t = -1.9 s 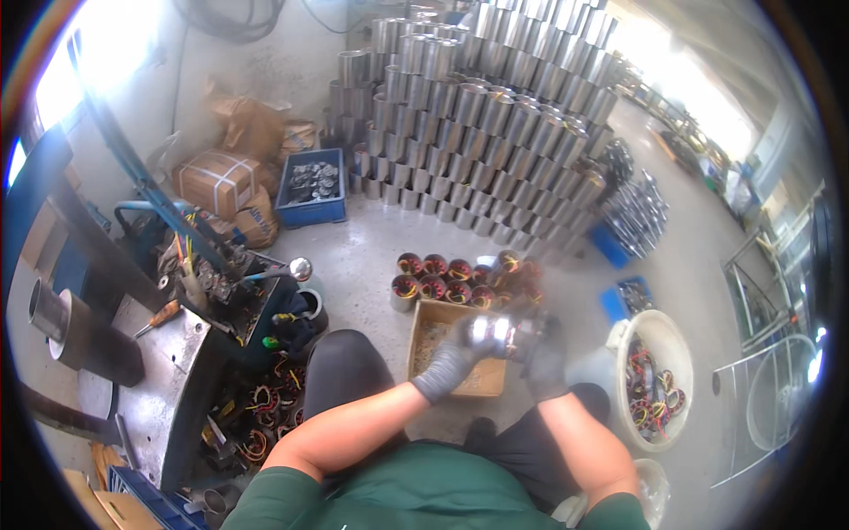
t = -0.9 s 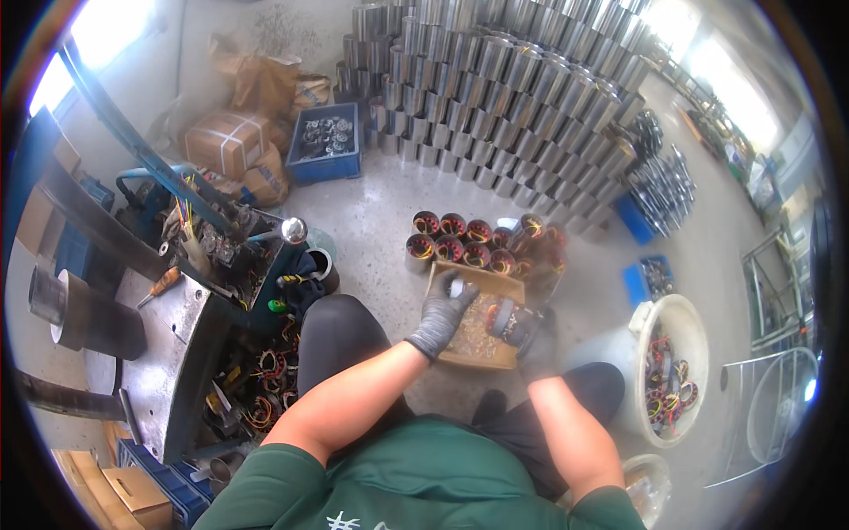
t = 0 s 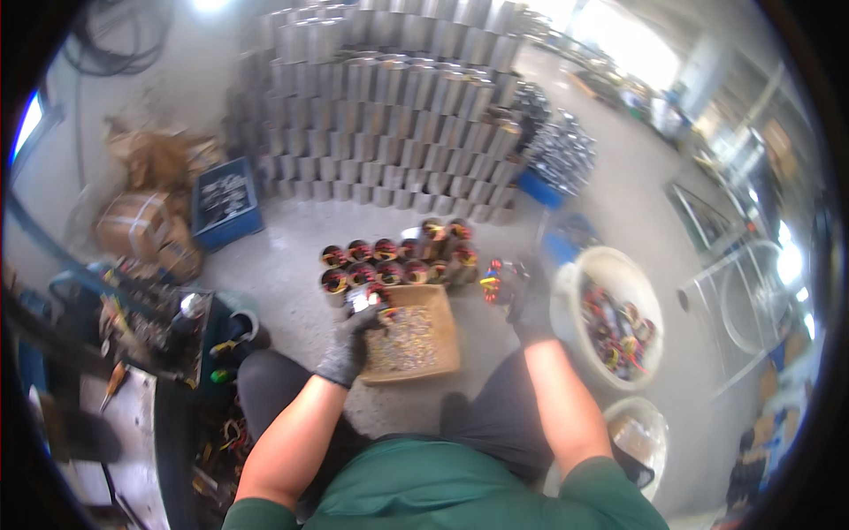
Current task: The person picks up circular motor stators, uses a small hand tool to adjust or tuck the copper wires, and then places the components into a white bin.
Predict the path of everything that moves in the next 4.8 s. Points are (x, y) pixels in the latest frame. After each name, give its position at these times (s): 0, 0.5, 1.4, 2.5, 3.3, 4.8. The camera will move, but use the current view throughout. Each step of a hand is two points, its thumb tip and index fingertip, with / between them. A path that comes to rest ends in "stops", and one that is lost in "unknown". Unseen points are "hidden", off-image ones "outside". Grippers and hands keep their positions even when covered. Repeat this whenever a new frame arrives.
metal scissors: hidden hidden (529, 285) (436, 312) (432, 308) (434, 302)
motor stator with red windings: (366, 299) (392, 323) (397, 331) (389, 321) (403, 331) (410, 338)
motor stator with colored wires: (504, 282) (605, 302) hidden hidden hidden hidden
ring stator with colored wires: hidden hidden (523, 318) (406, 316) (412, 321) hidden
left hand: (370, 309)/(373, 296) (383, 319)/(395, 306) (384, 317)/(387, 303) (387, 317)/(388, 302) (407, 331)/(410, 331) (411, 333)/(415, 332)
right hand: (506, 269)/(514, 258) (609, 291)/(617, 286) (521, 313)/(530, 286) (414, 327)/(414, 312) (416, 320)/(418, 307) (419, 315)/(425, 297)

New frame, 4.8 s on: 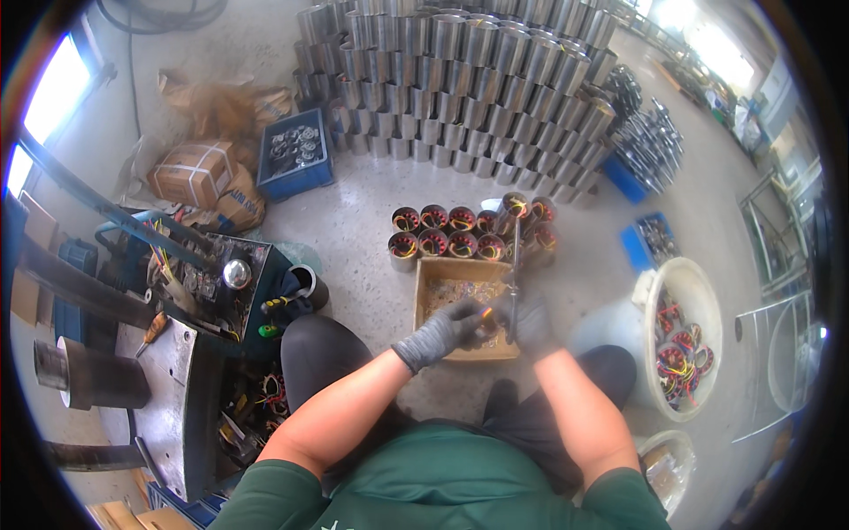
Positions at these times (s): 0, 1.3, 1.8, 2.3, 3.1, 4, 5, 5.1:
metal scissors: (513, 289) (487, 317) (520, 288) (568, 255) (696, 296) (720, 261) (530, 281) (531, 280)
motor stator with red windings: (480, 322) (450, 307) (295, 284) (326, 442) hidden hidden hidden hidden
ring stator with colored wires: hidden hidden hidden hidden hidden (697, 282) (490, 303) (495, 298)
left hand: (482, 318)/(486, 316) (459, 301)/(460, 299) (296, 283)/(305, 281) (316, 422)/(322, 424) (285, 345)/(286, 338) (465, 282)/(467, 269) (478, 305)/(481, 278) (479, 310)/(487, 276)
right hand: (495, 300)/(504, 280) (481, 331)/(478, 322) (511, 298)/(509, 287) (567, 255)/(556, 248) (683, 315)/(695, 301) (701, 276)/(707, 262) (505, 298)/(511, 290) (511, 290)/(516, 285)

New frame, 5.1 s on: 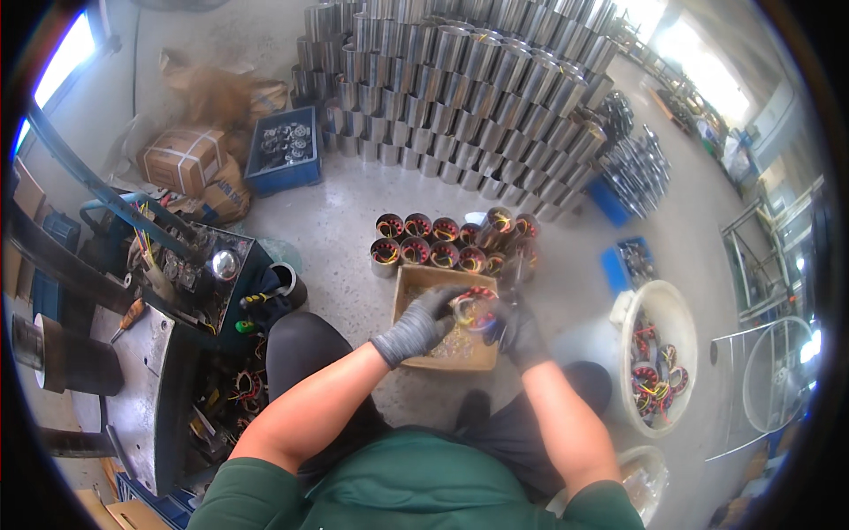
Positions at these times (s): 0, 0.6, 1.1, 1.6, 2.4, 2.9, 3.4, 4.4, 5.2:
metal scissors: (511, 294) (497, 300) (506, 300) (481, 307) (472, 306) (468, 311) (467, 311) (467, 328) (465, 318)
ring stator with colored wires: (475, 309) (464, 310) (469, 304) (447, 316) (427, 320) (415, 306) (424, 312) (428, 322) (428, 321)
left hand: (458, 320)/(468, 287) (455, 299)/(451, 293) (436, 278)/(430, 264) (452, 291)/(460, 288) (438, 294)/(441, 291) (432, 290)/(434, 277) (436, 298)/(437, 287) (447, 312)/(441, 306) (441, 304)/(441, 309)
right hand: (491, 302)/(496, 298) (472, 307)/(481, 301) (484, 302)/(492, 297) (465, 306)/(467, 306) (457, 316)/(460, 313) (461, 316)/(457, 319) (458, 315)/(458, 322) (467, 329)/(466, 338) (470, 317)/(455, 328)

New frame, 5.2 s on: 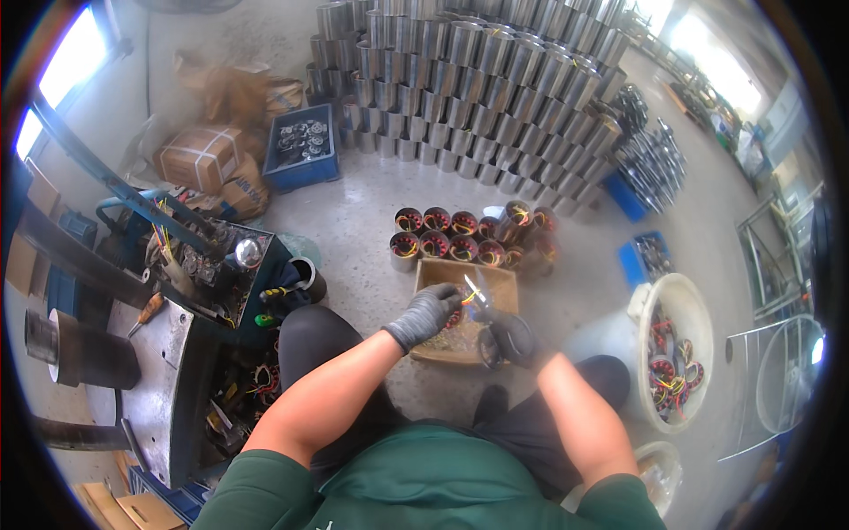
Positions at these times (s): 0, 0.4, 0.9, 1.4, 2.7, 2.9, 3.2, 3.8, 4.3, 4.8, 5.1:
metal scissors: (486, 310) (497, 308) (484, 318) (489, 309) hidden (674, 320) (679, 351) (701, 316) (528, 282) (500, 300) (501, 307)
ring stator with colored wires: (448, 314) (440, 318) (443, 317) (442, 316) (260, 366) hidden hidden hidden hidden hidden hidden
ring stator with colored wires: hidden hidden hidden hidden hidden hidden hidden (671, 329) (499, 307) (471, 313) (466, 312)
left hand: (462, 297)/(462, 301) (454, 296)/(454, 296) (457, 297)/(457, 297) (459, 295)/(457, 293) (278, 358)/(285, 347) (257, 353)/(273, 347) (260, 336)/(262, 337) (274, 323)/(280, 318) (501, 329)/(503, 306) (433, 259)/(439, 262) (456, 279)/(456, 283)
right hand: (491, 309)/(475, 321) (490, 315)/(484, 321) (472, 333)/(479, 315) (480, 316)/(482, 322) (670, 308)/(669, 295) (665, 327)/(674, 319) (662, 360)/(676, 344) (681, 322)/(693, 303) (508, 286)/(519, 275) (490, 301)/(495, 292) (477, 307)/(487, 297)

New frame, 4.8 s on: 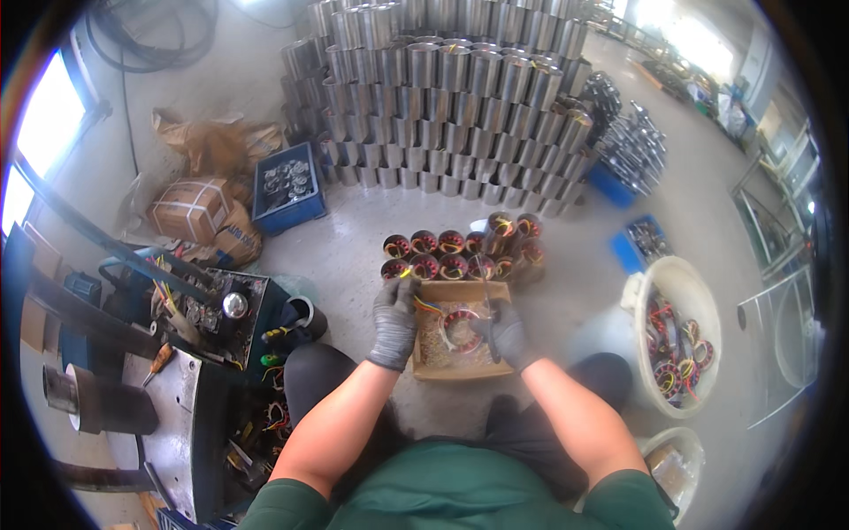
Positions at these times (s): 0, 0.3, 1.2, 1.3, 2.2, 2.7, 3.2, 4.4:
metal scissors: (490, 313) (492, 320) (477, 342) (463, 330) (466, 336) (461, 340) (472, 335) (495, 336)
ring stator with colored wires: (462, 330) (457, 330) (432, 323) (430, 326) (429, 327) (430, 331) (429, 332) (375, 301)
left hand: (416, 283)/(423, 286) (441, 299)/(444, 303) (437, 302)/(444, 304) (437, 304)/(443, 306) (438, 306)/(442, 310) (437, 310)/(442, 314) (437, 313)/(441, 315) (365, 280)/(372, 277)
right hand: (479, 316)/(485, 305) (468, 323)/(478, 311) (455, 342)/(459, 324) (452, 342)/(454, 330) (475, 328)/(460, 347) (471, 325)/(449, 348) (462, 341)/(459, 342) (484, 339)/(482, 327)

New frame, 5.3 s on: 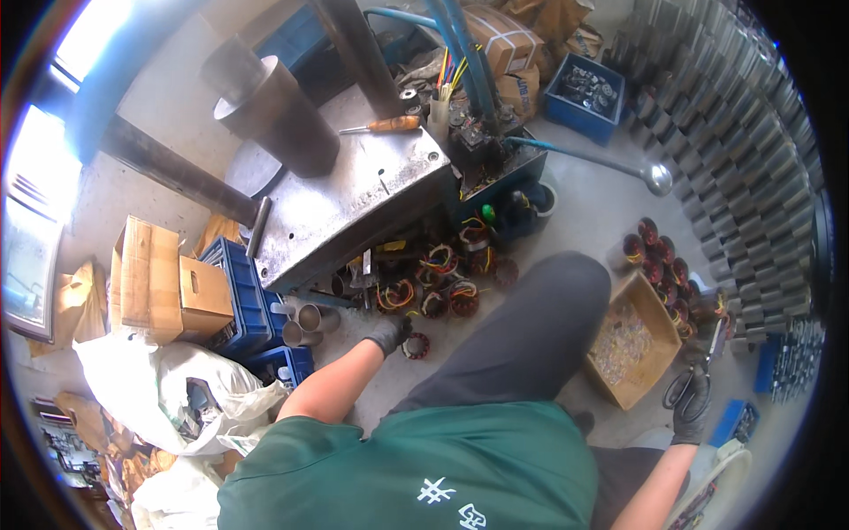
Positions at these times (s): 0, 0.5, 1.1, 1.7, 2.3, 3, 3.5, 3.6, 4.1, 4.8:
metal scissors: (704, 364) (741, 464) (750, 465) hidden (675, 375) (669, 373) (674, 369) (679, 364) (683, 374) (671, 364)
ring stator with colored wires: hidden hidden hidden (738, 447) (652, 370) (644, 362) (654, 368) (658, 365) (660, 364) (643, 336)
left hand: (411, 322)/(411, 321) (409, 299)/(409, 289) (608, 207)/(618, 191) (672, 344)/(677, 333) (650, 355)/(652, 337) (648, 344)/(651, 334) (673, 305)/(673, 302) (676, 302)/(677, 299) (661, 349)/(662, 344) (669, 328)/(663, 329)
right hand: (700, 368)/(693, 359) (742, 458)/(744, 454) (695, 492)/(708, 487) (747, 448)/(756, 448) (665, 359)/(677, 359) (660, 356)/(665, 359) (658, 352)/(657, 350) (664, 352)/(665, 348) (673, 362)/(683, 361) (662, 361)/(665, 353)

